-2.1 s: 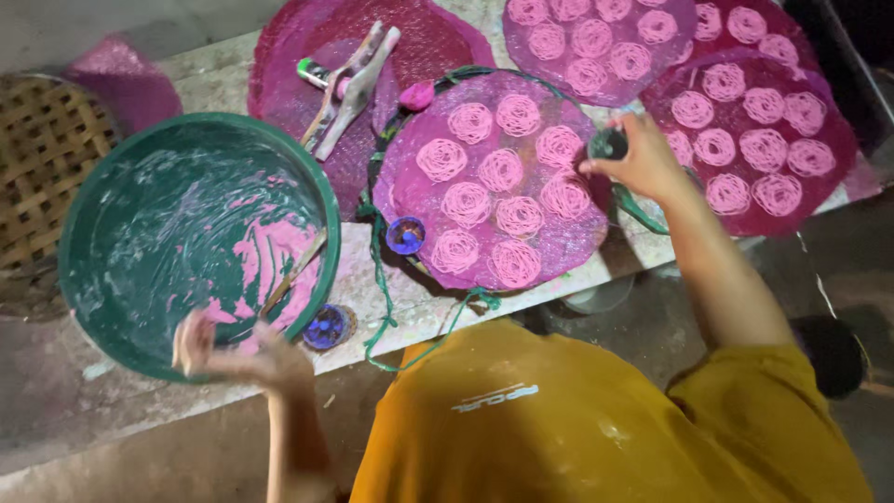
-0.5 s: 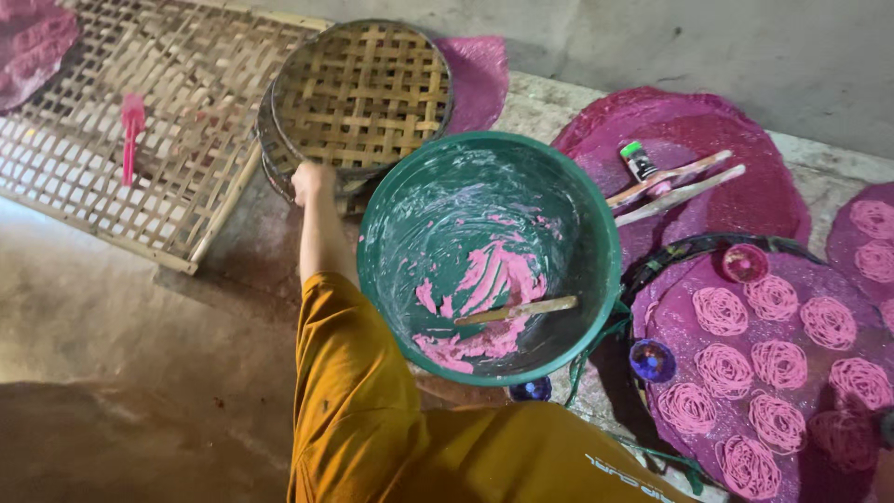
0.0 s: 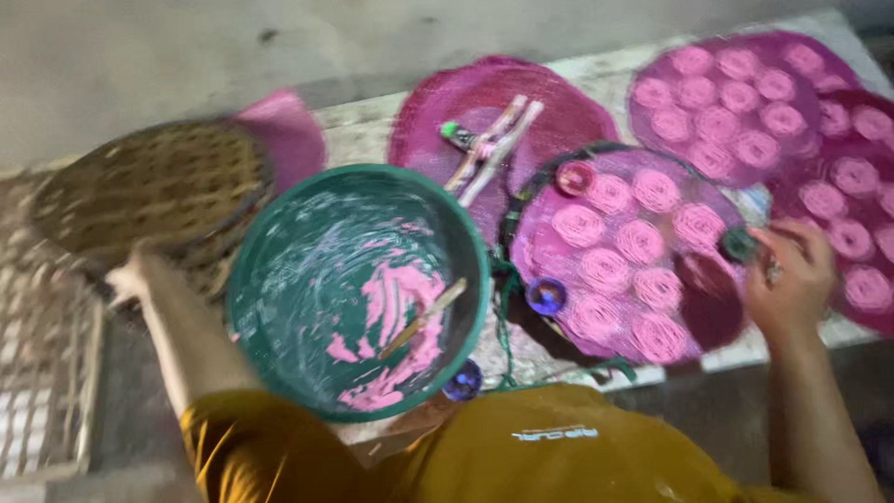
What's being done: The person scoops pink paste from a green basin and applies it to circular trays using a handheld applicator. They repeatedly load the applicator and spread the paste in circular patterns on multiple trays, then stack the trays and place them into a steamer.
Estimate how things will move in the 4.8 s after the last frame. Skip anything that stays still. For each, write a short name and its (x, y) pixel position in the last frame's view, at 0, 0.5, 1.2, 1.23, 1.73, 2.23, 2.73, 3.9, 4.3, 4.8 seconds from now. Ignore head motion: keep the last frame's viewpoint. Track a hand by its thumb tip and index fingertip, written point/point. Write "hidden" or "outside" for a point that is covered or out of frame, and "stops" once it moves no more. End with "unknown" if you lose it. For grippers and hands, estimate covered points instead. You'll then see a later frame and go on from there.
round woven bamboo tray: (151, 189) (303, 94) (618, 244) (612, 246) (629, 258) (629, 258) (629, 258) (629, 258) hidden hidden
crimson mesh sheet with pink paste swirls: (845, 231) (845, 231) (845, 231) (845, 231) (845, 231) (844, 248) (852, 249) outside (646, 232) (649, 252)
left hand: (108, 228)/(118, 229) (247, 193)/(232, 154) (527, 311)/(500, 297) (523, 312)/(495, 300) (691, 292)/(679, 261) (754, 227)/(732, 214) (759, 218)/(744, 221) (807, 101)/(791, 80) (525, 249)/(516, 237) (478, 373)/(447, 361)
right hand: (763, 253)/(753, 234) (769, 218)/(774, 185) (713, 214)/(716, 186) (708, 214)/(712, 186) (850, 233)/(855, 210) outside outside outside (721, 150)/(724, 145) (616, 274)/(605, 251)

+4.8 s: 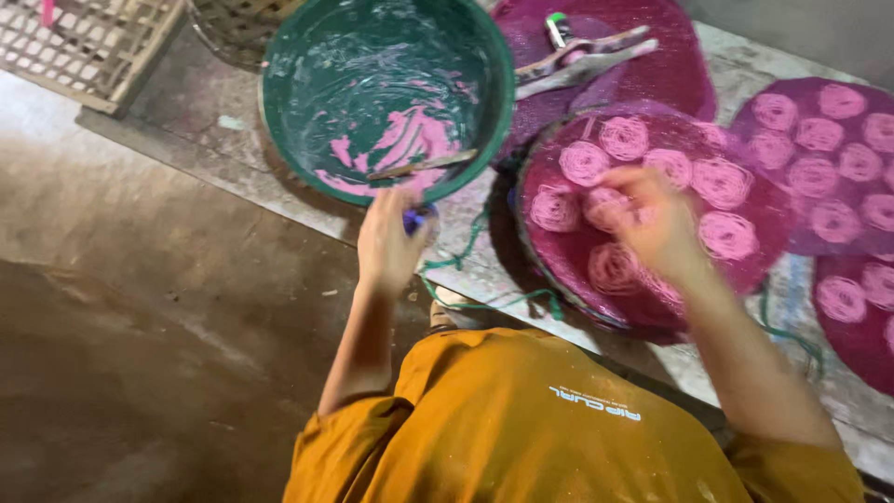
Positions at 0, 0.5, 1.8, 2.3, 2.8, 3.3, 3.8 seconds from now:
stack of colored plastic cups: (415, 221) (413, 257) (445, 259) (443, 258) (443, 258) (436, 261) (429, 267)
dark blue plastic cup: hidden (409, 249) (601, 180) (563, 118) (568, 126) stops
bright blue plastic cup: hidden hidden (450, 246) (451, 248) (455, 249) (446, 254) (439, 263)
left hand: (434, 221)/(416, 192) (432, 261)/(398, 223) (453, 276)/(431, 228) (451, 277)/(427, 230) (451, 277)/(417, 227) (447, 280)/(406, 237) (445, 285)/(407, 236)
right hand: (609, 215)/(614, 188) (414, 273)/(409, 207) (569, 213)/(602, 157) (533, 150)/(560, 109) (696, 204)/(712, 176) (450, 272)/(447, 249) (442, 259)/(437, 246)

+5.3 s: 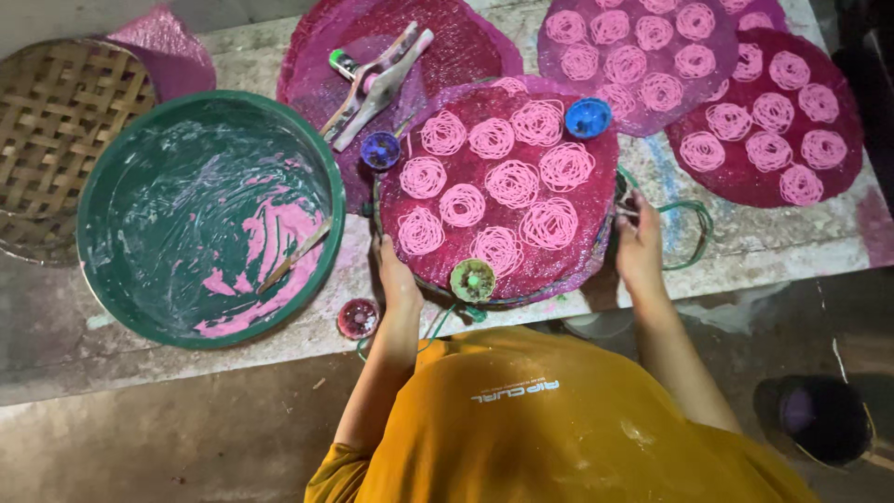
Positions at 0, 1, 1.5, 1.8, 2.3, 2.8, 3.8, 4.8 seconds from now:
round woven bamboo tray: (63, 133) (23, 136) (2, 137) (6, 125) outside (506, 147) (496, 187) (496, 187)
left hand: (384, 239)/(384, 226) (374, 296)/(356, 270) (7, 204)/(24, 196) (3, 159)/(37, 161) outside (369, 217)/(360, 182) (502, 138)/(487, 98) (541, 60)/(526, 61)
right hand: (620, 218)/(630, 191) (677, 186)/(694, 152) (624, 200)/(639, 169) (657, 226)/(677, 198) (678, 243)/(708, 224) (681, 162)/(654, 157) (742, 69)/(748, 71) (708, 32)/(723, 25)

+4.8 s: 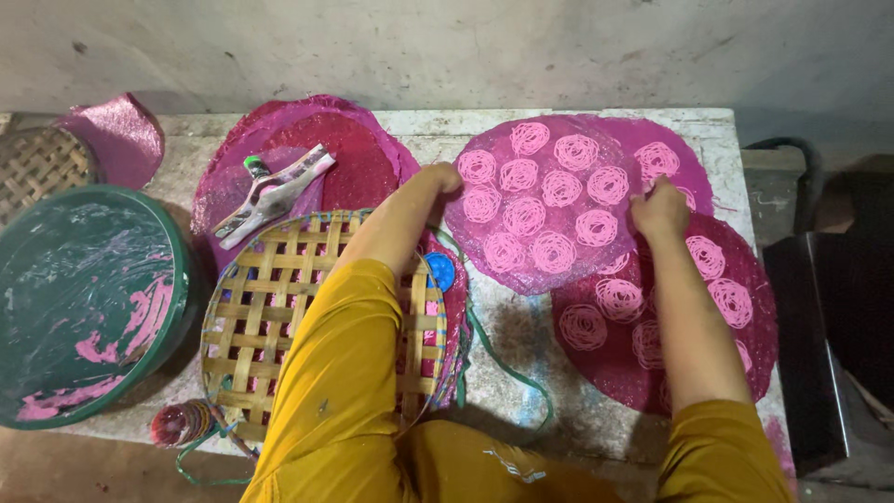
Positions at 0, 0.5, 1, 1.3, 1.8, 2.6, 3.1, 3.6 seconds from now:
purple mesh sheet with pink paste swirls: (542, 200) (541, 201) (544, 198) (547, 197) (424, 174) (309, 329) stops
stack of colored plastic cups: (182, 423) (182, 423) (182, 423) (182, 423) (182, 423) (182, 423) (205, 406) (190, 419)
maroon plastic cup: (170, 426) (170, 426) (170, 426) (170, 426) (170, 426) (170, 426) (197, 407) (203, 421)
left hand: (461, 189)/(453, 185) (465, 189)/(456, 185) (469, 190)/(459, 184) (478, 164)/(466, 157) (284, 144)/(286, 133) (200, 410)/(148, 389) (226, 415)/(175, 385) (226, 453)/(141, 386)
right hand: (630, 192)/(648, 187) (625, 179)/(637, 174) (623, 172)/(639, 164) (637, 141)/(637, 139) (551, 86)/(554, 76) (467, 257)/(462, 246) (234, 384)/(231, 383) (220, 412)/(217, 390)

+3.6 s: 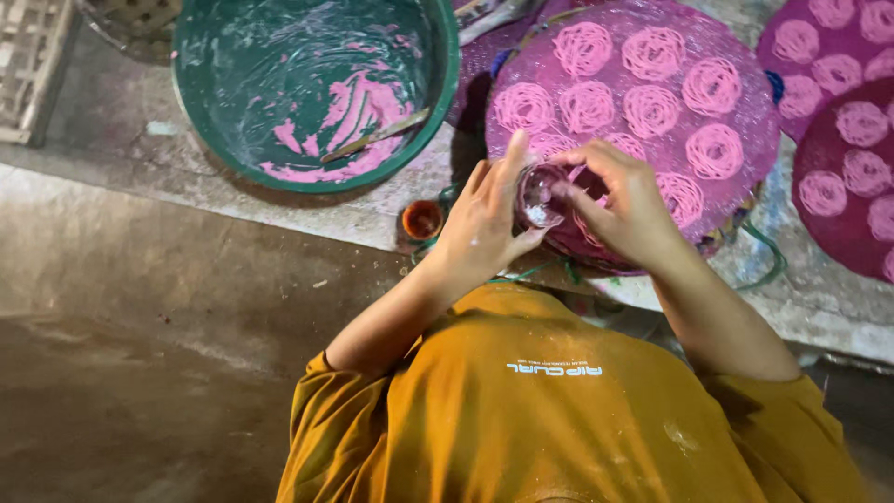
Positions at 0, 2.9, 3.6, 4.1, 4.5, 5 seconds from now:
round woven bamboo tray: (133, 21) outside (651, 75) (604, 144) stops
dark red mesh sheet with pink paste swirls: (852, 182) (852, 182) (852, 182) (852, 182) (852, 182) (890, 186)
maroon plastic cup: (542, 196) (776, 128) hidden hidden hidden hidden
left hand: (538, 238)/(513, 138) outside (478, 139)/(465, 50) (468, 197)/(443, 144) (629, 218)/(628, 182) (798, 157)/(778, 140)
right hand: (561, 190)/(561, 166) (799, 182)/(823, 169) (794, 187)/(829, 144) (730, 200)/(760, 163) (878, 215)/outside outside

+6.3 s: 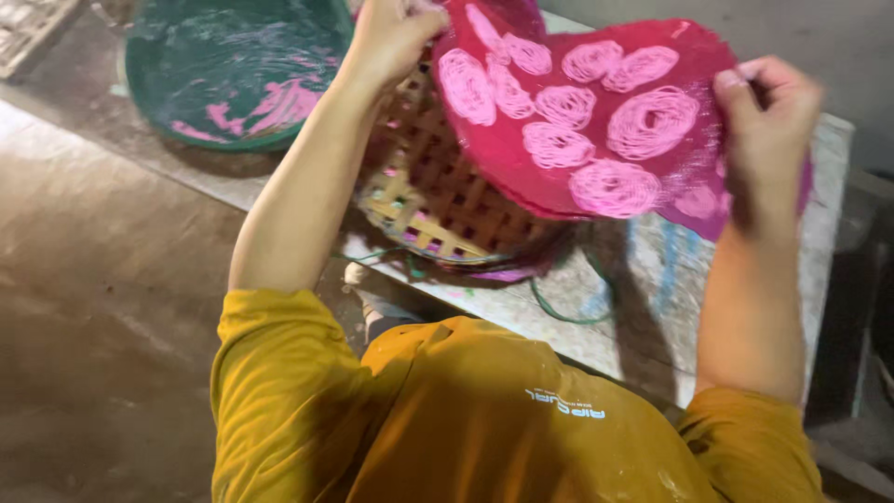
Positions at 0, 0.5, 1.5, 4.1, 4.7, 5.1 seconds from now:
round woven bamboo tray: outside outside outside outside (467, 44) (492, 146)
dark red mesh sheet with pink paste swirls: (580, 119) (477, 146) (459, 148) (459, 148) (459, 148) hidden
stack of colored plastic cups: (305, 204) (305, 204) (422, 212) hidden hidden hidden
orange plastic cup: hidden hidden (401, 187) (496, 55) hidden hidden
amber plastic cup: hidden hidden (399, 197) (475, 239) (475, 239) hidden
indigo plastic cup: hidden hidden (371, 184) (367, 136) hidden hidden
left hand: (445, 24)/(439, 20) (337, 160)/(321, 141) (391, 229)/(366, 112) outside (307, 62)/(312, 32) (349, 165)/(338, 116)
right hand: (723, 84)/(724, 92) (601, 153)/(607, 154) (413, 179)/(415, 163) unknown

